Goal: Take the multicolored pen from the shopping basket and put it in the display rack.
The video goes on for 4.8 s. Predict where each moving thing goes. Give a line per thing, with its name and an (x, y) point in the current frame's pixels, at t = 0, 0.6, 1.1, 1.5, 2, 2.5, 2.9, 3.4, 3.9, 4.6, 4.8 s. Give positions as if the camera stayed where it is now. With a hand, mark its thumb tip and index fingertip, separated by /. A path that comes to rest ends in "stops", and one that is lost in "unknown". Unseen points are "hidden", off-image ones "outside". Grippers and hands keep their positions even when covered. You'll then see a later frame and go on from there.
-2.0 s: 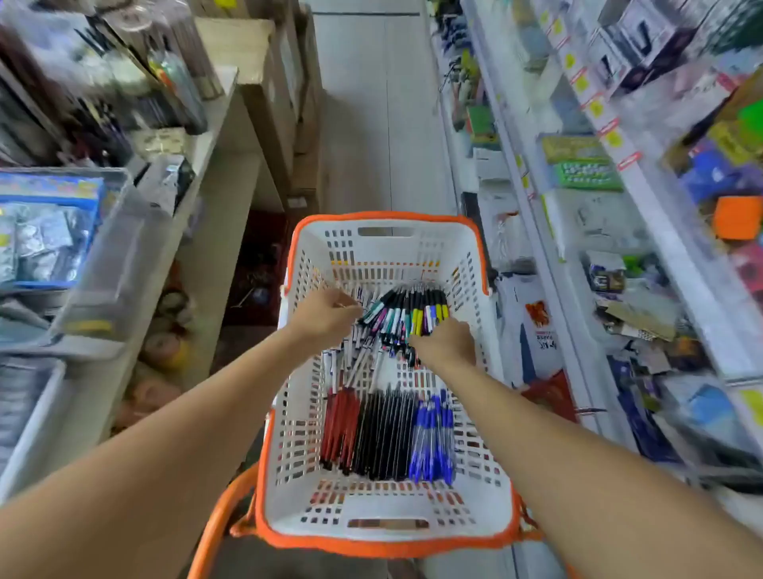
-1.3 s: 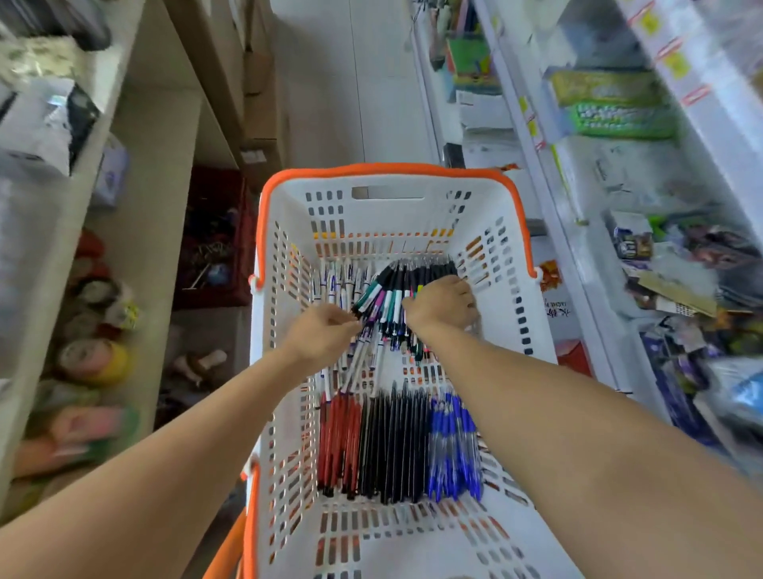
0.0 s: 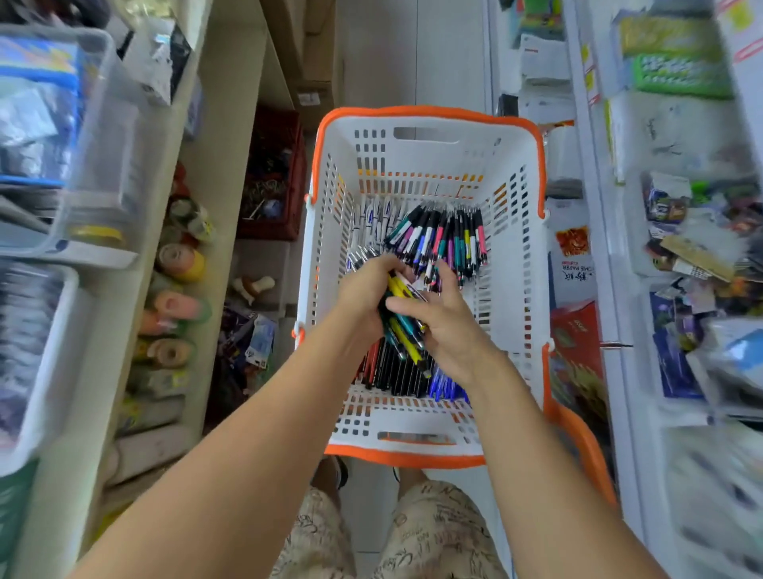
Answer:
bunch of multicolored pens: (403, 316) (391, 296) (216, 407) outside hidden hidden hidden hidden hidden hidden hidden
white pen with black grip: hidden hidden (229, 409) outside hidden hidden hidden hidden hidden hidden hidden
left hand: (408, 273)/(409, 278) (410, 275)/(402, 281) (264, 349)/(263, 372) outside unknown
right hand: (390, 304)/(431, 262) (409, 282)/(391, 285) (236, 331)/(230, 348) outside unknown

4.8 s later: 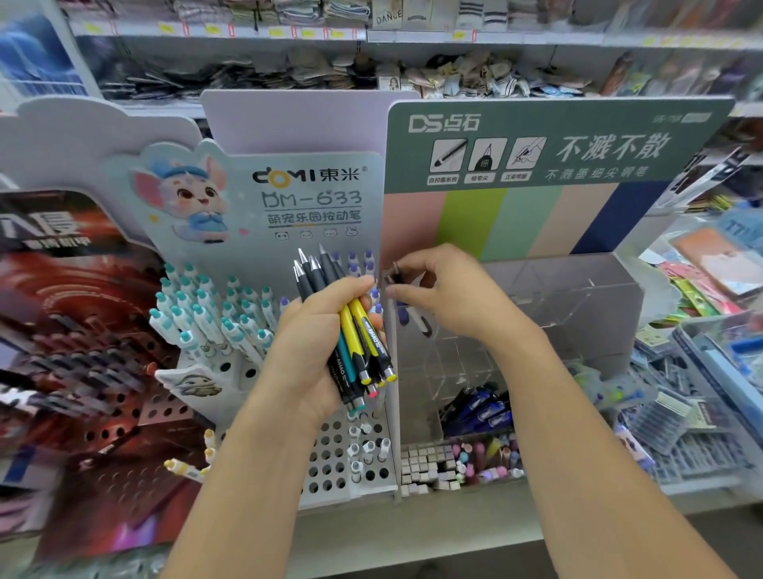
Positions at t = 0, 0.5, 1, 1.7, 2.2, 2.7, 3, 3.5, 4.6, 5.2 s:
bunch of multicolored pens: (346, 331) (365, 324) (378, 326) (390, 337) (361, 337) (338, 327) (337, 333) (340, 334) (398, 346) (378, 346)
blue pen with black grip: (401, 301) (432, 272) (429, 278) (411, 315) stops
yellow pen with black grip: hidden hidden (398, 326) (413, 344) (408, 313) (410, 276) (395, 297) (398, 293) hidden hidden
purple pen with black grip: hidden hidden hidden hidden (386, 346) (366, 340) (363, 346) (368, 348) (421, 355) (414, 347)
left hand: (377, 278)/(368, 295) (397, 279)/(391, 299) (411, 278)/(399, 294) (440, 304)/(430, 301) (409, 284)/(411, 305) (371, 285)/(356, 295) (371, 289)/(359, 293) (376, 286)/(369, 294) (438, 322)/(443, 329) (431, 309)/(430, 323)
right hand: (387, 290)/(391, 291) (429, 266)/(443, 251) (430, 261)/(438, 260) (408, 282)/(407, 287) (419, 262)/(419, 271) (423, 250)/(422, 247) (412, 272)/(412, 267) (387, 293)/(403, 281) (411, 286)/(412, 291) (406, 288)/(409, 280)

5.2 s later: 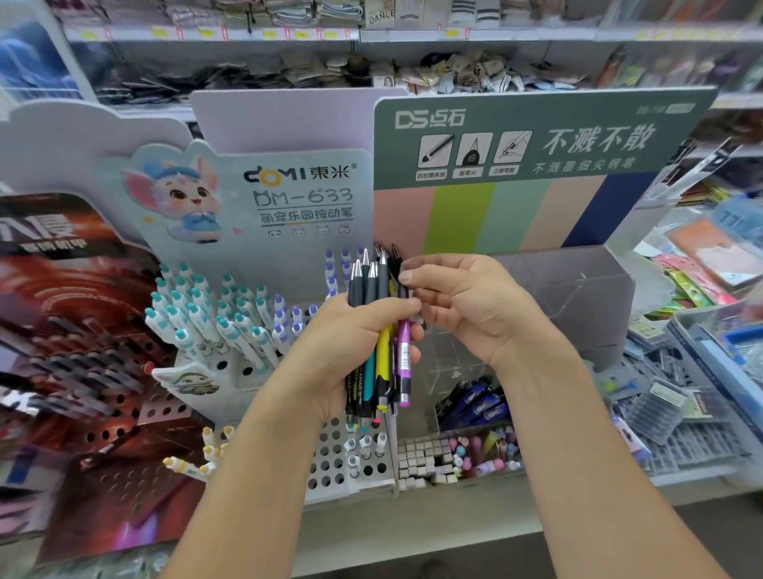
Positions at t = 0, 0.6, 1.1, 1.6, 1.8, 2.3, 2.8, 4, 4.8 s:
bunch of multicolored pens: (370, 340) (343, 323) (351, 328) (391, 329) (383, 335) (348, 337) (353, 338) (350, 338) (369, 343)
purple pen with black grip: (404, 340) (420, 271) (406, 295) (406, 295) (406, 295) (406, 295) (406, 295) (406, 295) hidden
yellow pen with black grip: hidden (358, 332) (366, 334) (406, 324) (416, 291) (422, 260) hidden hidden hidden
pink pen with black grip: hidden hidden hidden hidden (396, 362) (361, 343) (368, 345) (415, 284) (417, 277)
yellow pen with black grip: hidden hidden hidden hidden hidden hidden hidden (367, 332) (386, 337)
teal pen with black grip: hidden hidden hidden hidden hidden hidden hidden (354, 362) (370, 369)
left hand: (421, 303)/(420, 316) (381, 271)/(361, 293) (397, 284)/(380, 294) (444, 280)/(431, 299) (430, 268)/(419, 303) (369, 269)/(368, 297) (378, 266)/(375, 299) (375, 273)/(384, 292) (401, 298)/(407, 314)
right hand: (397, 282)/(400, 275) (422, 244)/(414, 231) (405, 237)/(413, 251) (403, 269)/(424, 280) (429, 244)/(431, 255) (427, 246)/(423, 242) (420, 243)/(416, 251) (411, 244)/(406, 241) (396, 284)/(393, 306)

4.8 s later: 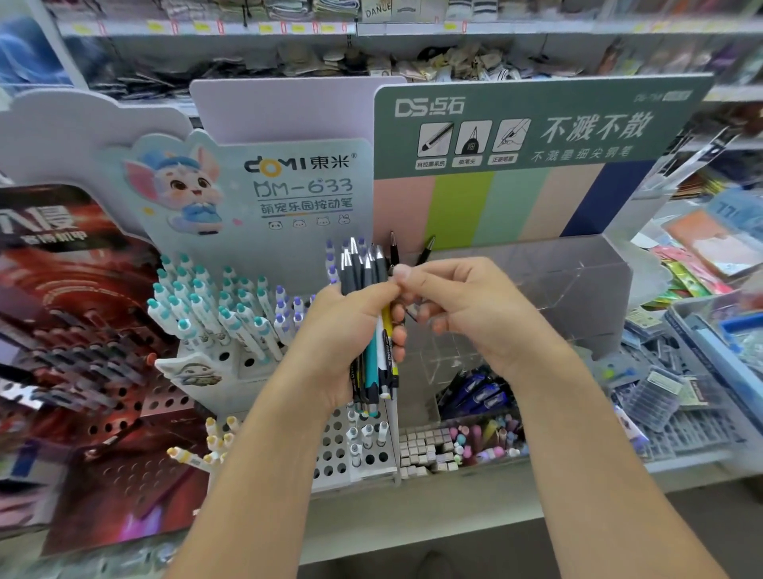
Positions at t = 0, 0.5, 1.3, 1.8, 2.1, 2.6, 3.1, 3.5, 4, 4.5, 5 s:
bunch of multicolored pens: (371, 331) (377, 327) (343, 320) (360, 320) (393, 318) (386, 311) (350, 315) (348, 310) (386, 308) (351, 304) (354, 314)
yellow pen with black grip: (387, 325) (406, 310) (409, 268) hidden hidden hidden hidden hidden hidden hidden hidden
teal pen with black grip: (372, 356) (381, 348) (354, 334) (372, 337) (403, 328) (409, 310) (431, 257) (407, 266) (416, 261) (427, 254) hidden
white pen with black grip: hidden hidden hidden hidden hidden hidden (361, 316) (361, 307) (410, 306) (476, 228) (423, 271)
left hand: (402, 286)/(408, 302) (416, 270)/(430, 297) (363, 247)/(358, 273) (389, 251)/(378, 279) (435, 285)/(426, 288) (435, 248)/(429, 288) (356, 256)/(357, 277) (353, 254)/(357, 269) (417, 245)/(428, 269) (371, 242)/(391, 261) (368, 258)/(372, 270)
right hand: (397, 272)/(394, 294) (410, 254)/(409, 269) (408, 248)/(408, 252) (418, 239)/(418, 239) (399, 263)/(399, 269) (424, 249)/(428, 254) (452, 225)/(448, 219) (408, 244)/(404, 243) (420, 232)/(418, 254) (525, 195)/(518, 195) (426, 241)/(427, 234)

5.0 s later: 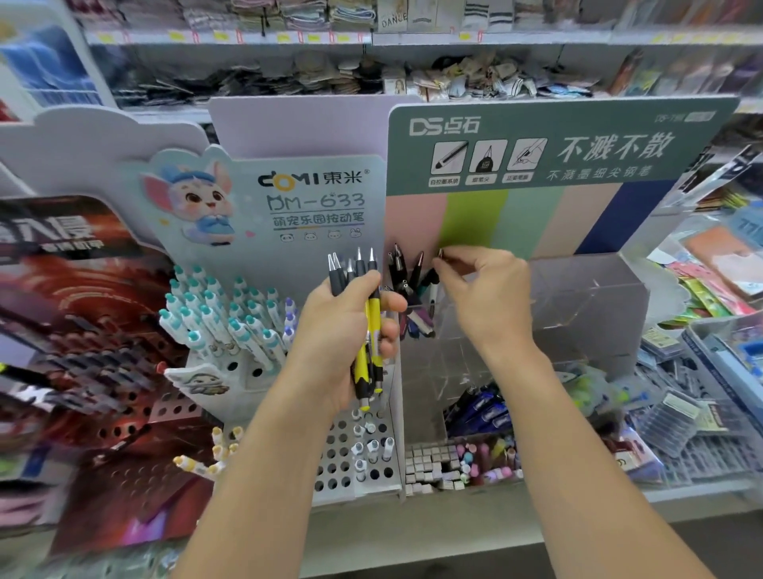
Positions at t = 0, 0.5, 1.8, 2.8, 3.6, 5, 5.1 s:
bunch of multicolored pens: (362, 331) (381, 327) (351, 337) (392, 340) (365, 332) (376, 325) (361, 320)
yellow pen with black grip: (374, 322) (396, 319) (436, 291) hidden hidden hidden hidden
yellow pen with black grip: hidden hidden (359, 328) (414, 323) (440, 269) hidden hidden
yellow pen with black grip: hidden hidden hidden hidden (373, 343) (493, 252) (494, 242)
left hand: (378, 275)/(383, 287) (405, 268)/(416, 282) (362, 273)/(381, 281) (425, 276)/(438, 301) (367, 276)/(374, 289) (384, 255)/(416, 275) (372, 252)/(391, 278)
right hand: (437, 257)/(439, 249) (428, 264)/(427, 265) (439, 257)/(441, 245) (424, 269)/(414, 285) (449, 243)/(446, 240) (556, 210)/(549, 210) (556, 201)/(544, 201)

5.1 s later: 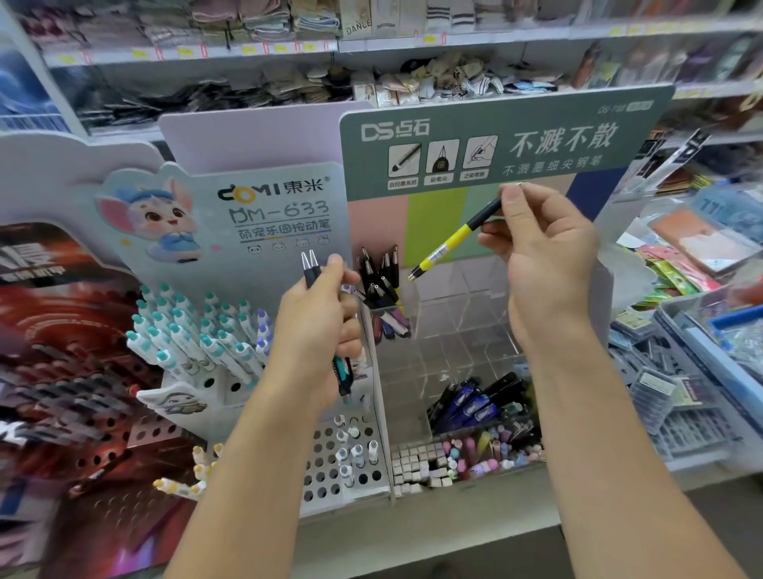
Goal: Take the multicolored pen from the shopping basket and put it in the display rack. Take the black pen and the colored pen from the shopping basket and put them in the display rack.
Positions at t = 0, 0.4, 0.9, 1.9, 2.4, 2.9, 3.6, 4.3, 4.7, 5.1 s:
bunch of multicolored pens: (330, 326) (335, 332) (352, 333) hidden hidden hidden hidden hidden hidden hidden
yellow pen with black grip: (455, 239) (398, 284) hidden hidden hidden hidden hidden hidden hidden hidden
white pen with black grip: hidden hidden hidden (414, 261) (396, 282) hidden hidden hidden hidden hidden
teal pen with black grip: hidden hidden hidden (331, 315) (343, 302) (401, 315) (403, 292) hidden hidden hidden
left hand: (336, 257)/(357, 282) (342, 289)/(355, 285) (368, 270)/(395, 280) (321, 268)/(332, 282) (342, 266)/(371, 273) (408, 284)/(429, 305) (370, 299)/(361, 274) (471, 289)/(461, 273) outside outside
right hand: (510, 196)/(498, 196) (404, 258)/(400, 253) (415, 251)/(415, 267) (428, 230)/(422, 229) (402, 263)/(402, 264) (419, 268)/(402, 276) (405, 273)/(401, 264) (512, 305)/(514, 285) outside outside

